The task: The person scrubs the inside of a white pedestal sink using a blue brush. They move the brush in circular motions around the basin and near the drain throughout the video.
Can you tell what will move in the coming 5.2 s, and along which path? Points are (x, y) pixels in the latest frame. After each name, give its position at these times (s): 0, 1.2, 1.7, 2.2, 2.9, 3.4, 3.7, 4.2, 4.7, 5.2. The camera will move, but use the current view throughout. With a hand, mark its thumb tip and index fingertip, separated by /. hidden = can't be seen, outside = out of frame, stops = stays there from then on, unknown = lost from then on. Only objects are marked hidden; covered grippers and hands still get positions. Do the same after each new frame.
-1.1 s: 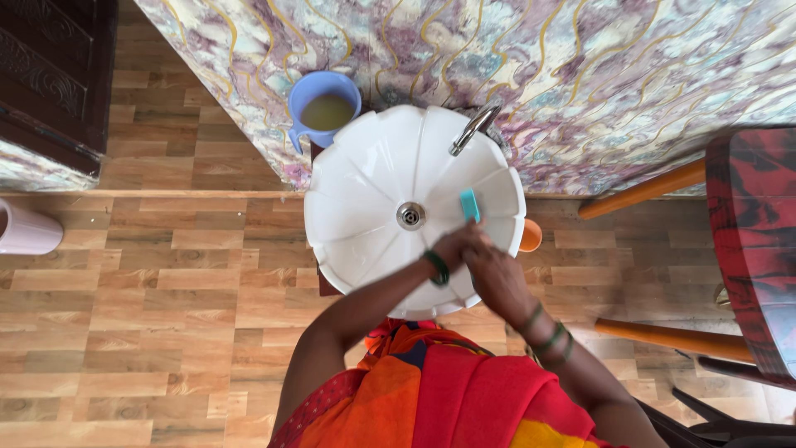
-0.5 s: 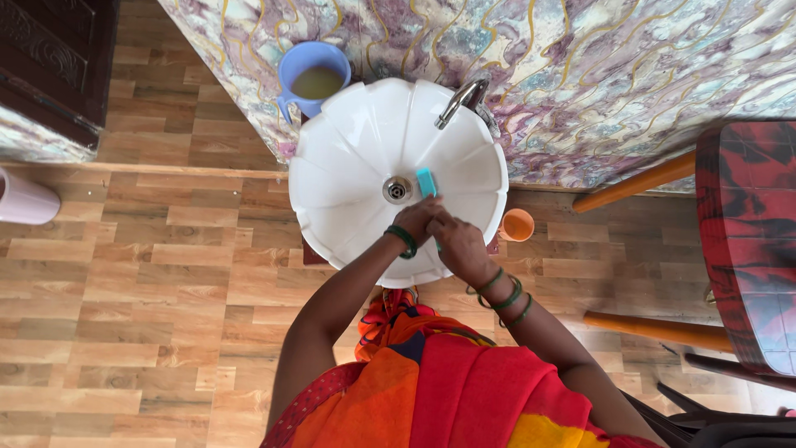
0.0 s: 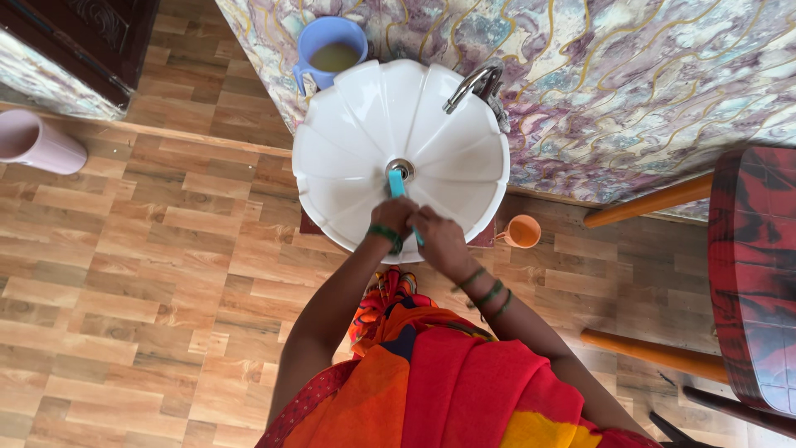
turquoise scrub brush: (398, 193) (374, 215) (349, 168) (353, 125) (354, 121) (367, 173) (376, 155) (426, 162) (405, 207) (356, 114)
left hand: (414, 215)/(412, 213) (399, 240)/(393, 241) (378, 199)/(375, 198) (373, 155)/(372, 155) (374, 157)/(373, 155) (397, 201)/(391, 200) (408, 179)/(402, 181) (441, 183)/(442, 179) (433, 236)/(427, 233) (374, 152)/(376, 143)
right hand: (421, 233)/(411, 223) (405, 257)/(396, 249) (376, 205)/(368, 198) (368, 167)/(362, 157) (366, 166)/(361, 157) (390, 207)/(381, 201) (408, 186)/(405, 176) (417, 185)/(424, 181) (425, 233)/(429, 233) (362, 160)/(363, 154)

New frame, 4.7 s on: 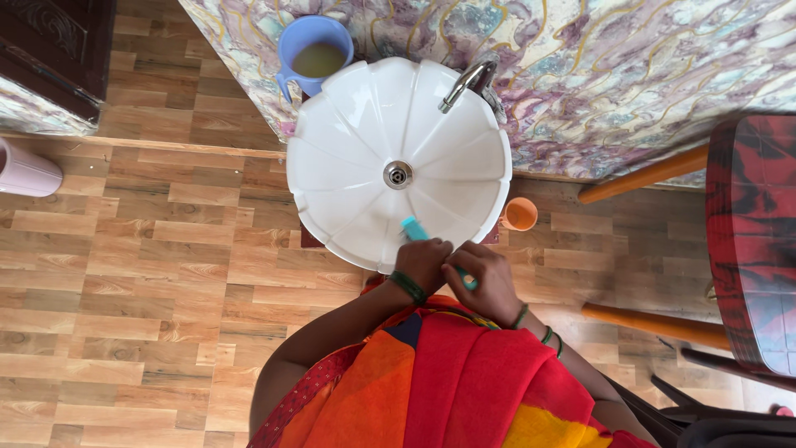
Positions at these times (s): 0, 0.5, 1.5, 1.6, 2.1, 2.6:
turquoise scrub brush: (420, 236) (357, 139) (355, 126) (356, 125) (375, 176) (422, 194)
blue plastic mug: (315, 52) (315, 52) (315, 52) (310, 47) (277, 61) (267, 101)
left hand: (450, 259)/(443, 257) (377, 172)/(379, 163) (313, 67)/(289, 46) (281, 49)/(266, 54) (243, 56)/(253, 72) (221, 97)/(230, 110)
right hand: (447, 268)/(451, 267) (371, 192)/(372, 186) (362, 173)/(365, 166) (365, 170)/(367, 162) (393, 212)/(395, 203) (460, 221)/(462, 210)

